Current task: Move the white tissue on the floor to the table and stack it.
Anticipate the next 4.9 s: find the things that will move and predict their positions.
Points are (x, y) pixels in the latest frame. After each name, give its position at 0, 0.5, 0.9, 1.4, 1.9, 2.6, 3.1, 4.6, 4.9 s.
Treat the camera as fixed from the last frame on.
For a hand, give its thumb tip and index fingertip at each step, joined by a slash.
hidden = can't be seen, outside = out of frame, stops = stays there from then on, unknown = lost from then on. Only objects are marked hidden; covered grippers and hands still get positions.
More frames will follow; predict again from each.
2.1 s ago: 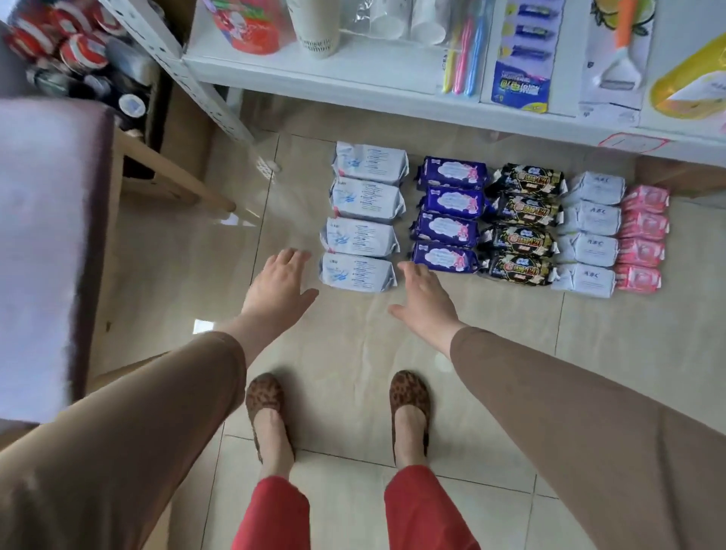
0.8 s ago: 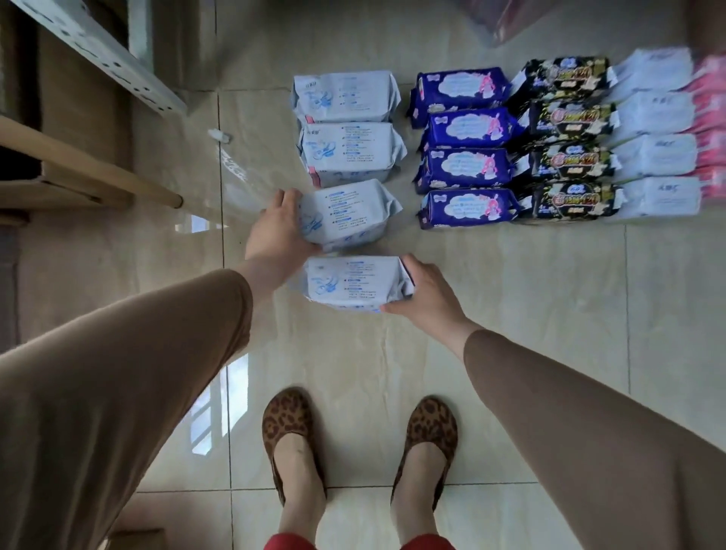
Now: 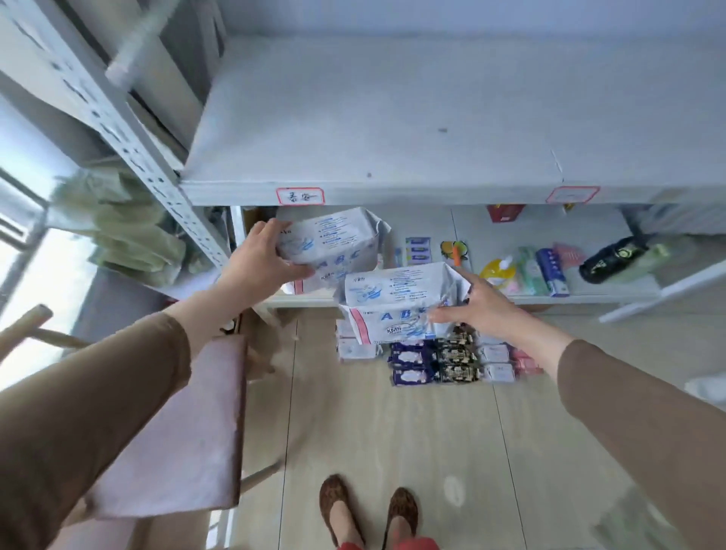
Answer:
white ABC tissue pack: (399, 302) (399, 155) (378, 91) (357, 60) (350, 48) (350, 25) stops
white ABC tissue pack: (331, 244) (333, 83) (344, 30) (345, 5) outside stops
white ABC tissue pack: (344, 328) (344, 328) (344, 328) (344, 328) (344, 328) (344, 328) (344, 328) (357, 327) (359, 327)
left hand: (315, 269)/(291, 225) (313, 114)/(292, 61) (325, 56)/(306, 13) (329, 26)/outside (308, 16)/outside (297, 74)/(292, 56) (316, 150)/(314, 130) (345, 338)/(337, 318) (351, 339)/(343, 315)
right hand: (426, 317)/(434, 262) (431, 174)/(435, 130) (410, 105)/(413, 75) (380, 70)/(384, 44) (371, 56)/(373, 34) (379, 63)/(391, 51) (405, 137)/(405, 120) (367, 359)/(374, 336) (361, 365)/(373, 341)

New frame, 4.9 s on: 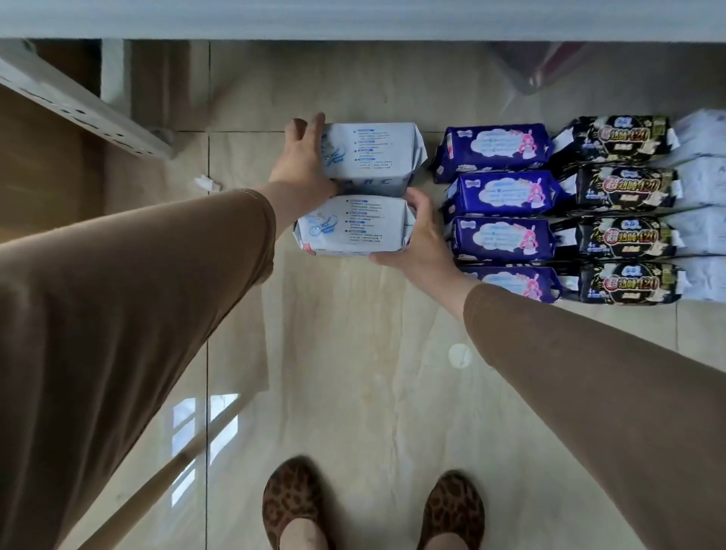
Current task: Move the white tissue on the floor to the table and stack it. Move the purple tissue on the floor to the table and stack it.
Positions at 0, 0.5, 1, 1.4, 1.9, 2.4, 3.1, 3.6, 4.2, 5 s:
white ABC tissue pack: (355, 225) (343, 274) hidden hidden hidden hidden hidden hidden hidden hidden
white ABC tissue pack: (369, 153) (339, 172) hidden hidden hidden hidden hidden hidden hidden hidden
left hand: (345, 187)/(321, 118) (308, 222)/(284, 160) unknown
right hand: (372, 256)/(405, 196) (374, 312)/(395, 260) unknown

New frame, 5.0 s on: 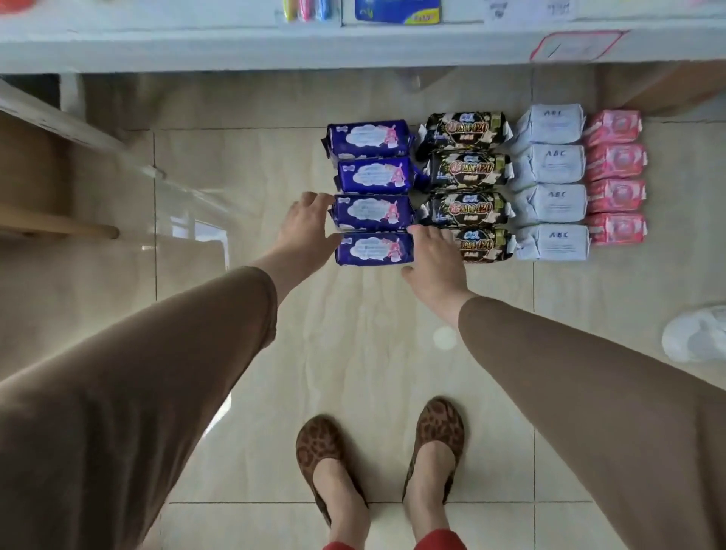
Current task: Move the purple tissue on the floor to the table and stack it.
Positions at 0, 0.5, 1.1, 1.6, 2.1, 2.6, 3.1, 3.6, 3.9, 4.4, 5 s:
purple tissue pack: (373, 248) (361, 264) (325, 264) hidden hidden hidden hidden hidden hidden hidden hidden
purple tissue pack: (372, 211) (377, 214) outside hidden hidden hidden hidden hidden hidden hidden hidden
left hand: (338, 234)/(330, 200) (360, 237)/(351, 198) outside unknown
right hand: (407, 265)/(411, 235) (393, 264)/(391, 251) unknown

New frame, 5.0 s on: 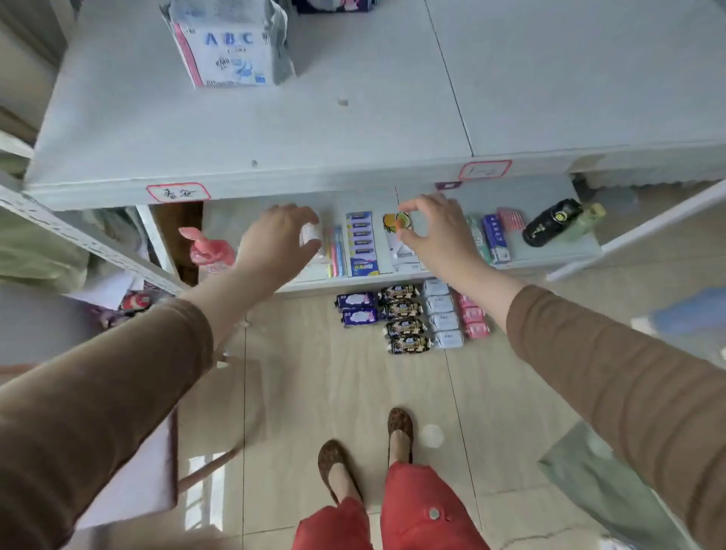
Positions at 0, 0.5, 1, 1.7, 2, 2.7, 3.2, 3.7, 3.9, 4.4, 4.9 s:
purple tissue pack: (360, 316) (360, 316) (360, 316) (351, 328) (352, 345) (401, 264) (428, 107) (393, 33) (377, 24) (348, 29) (337, 19)
purple tissue pack: (356, 301) (356, 301) (356, 301) (357, 304) (346, 316) (360, 227) (389, 54) outside outside outside outside
left hand: (318, 238)/(316, 219) (348, 346)/(342, 330) (344, 327)/(338, 311) (348, 313)/(344, 301) (336, 326)/(331, 312) (341, 254)/(328, 228) (367, 80)/(344, 51) outside outside outside outside
right hand: (402, 231)/(402, 212) (399, 341)/(402, 325) (375, 333)/(381, 317) (362, 336)/(366, 320) (358, 351)/(365, 339) (421, 275)/(419, 241) (453, 122)/(458, 75) (417, 39)/(417, 8) (398, 30)/(400, 7) (367, 31)/(372, 10) (356, 23)/(366, 15)

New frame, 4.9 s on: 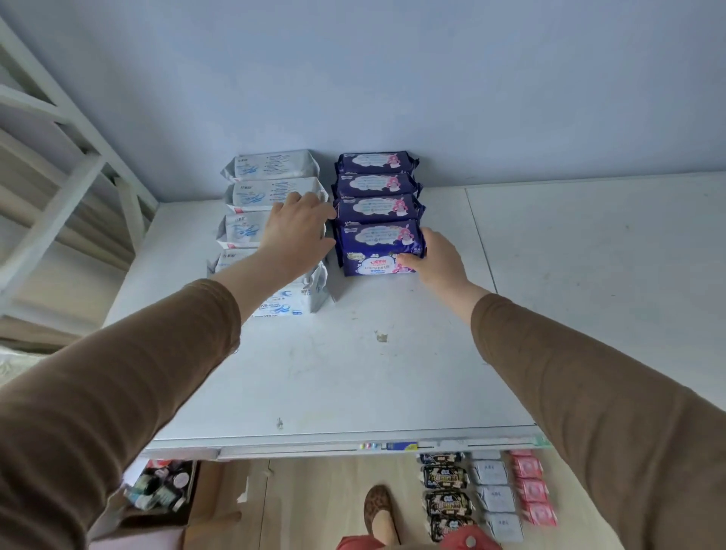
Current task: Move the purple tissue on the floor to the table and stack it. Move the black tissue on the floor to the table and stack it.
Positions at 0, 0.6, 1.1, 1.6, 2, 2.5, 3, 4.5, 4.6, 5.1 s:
purple tissue pack: (379, 246) (393, 252) stops
black tissue pack: (451, 527) (451, 527) (451, 527) (451, 527) (451, 527) (450, 541) outside (541, 244) (532, 234) (495, 208)
black tissue pack: (448, 502) (448, 502) (448, 502) (448, 502) (448, 502) (451, 503) (449, 526) (499, 181) (490, 170) (475, 167)
left hand: (328, 239)/(330, 214) (392, 323)/(386, 292) (490, 543)/(484, 516) outside (446, 544)/(433, 516) (439, 520)/(431, 493) (443, 547)/(430, 530) (472, 190)/(461, 169) (464, 178)/(457, 157) (453, 171)/(456, 145)
right hand: (398, 255)/(409, 242) (477, 320)/(481, 292) (603, 534)/(596, 518) outside outside/(486, 530) outside/(466, 533) outside (552, 258)/(552, 232) (541, 249)/(541, 225) (503, 230)/(507, 210)

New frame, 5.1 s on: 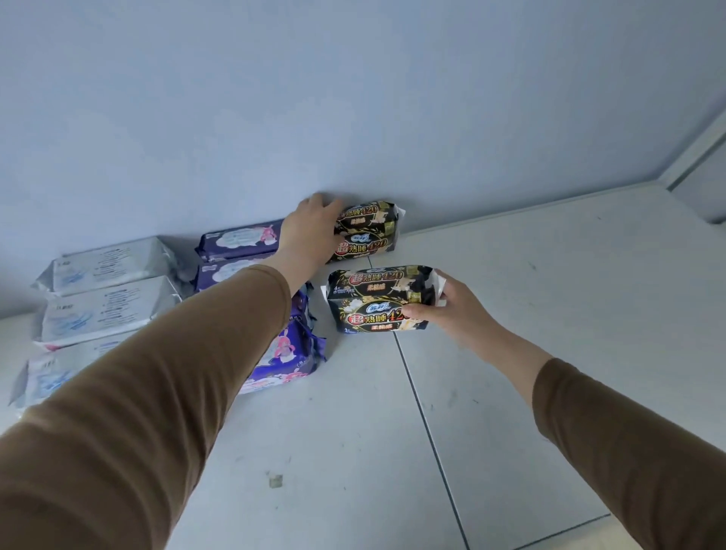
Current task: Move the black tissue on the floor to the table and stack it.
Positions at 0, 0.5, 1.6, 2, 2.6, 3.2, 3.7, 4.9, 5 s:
black tissue pack: (382, 298) (368, 258) (385, 283) stops
black tissue pack: (412, 538) (412, 538) (412, 538) (412, 538) (412, 538) (412, 545) outside outside (529, 540)
black tissue pack: (405, 514) (405, 514) (405, 514) (405, 514) (405, 514) (409, 513) outside (462, 503) (446, 421)
left hand: (342, 236)/(341, 204) (313, 240)/(310, 221) outside outside outside (396, 528)/(386, 496) outside (422, 516)/(395, 484) (409, 436)/(388, 404)
right hand: (403, 309)/(405, 280) (387, 265)/(392, 246) outside/(558, 545) outside outside outside/(426, 522) outside outside/(573, 531) (568, 534)/(552, 466)

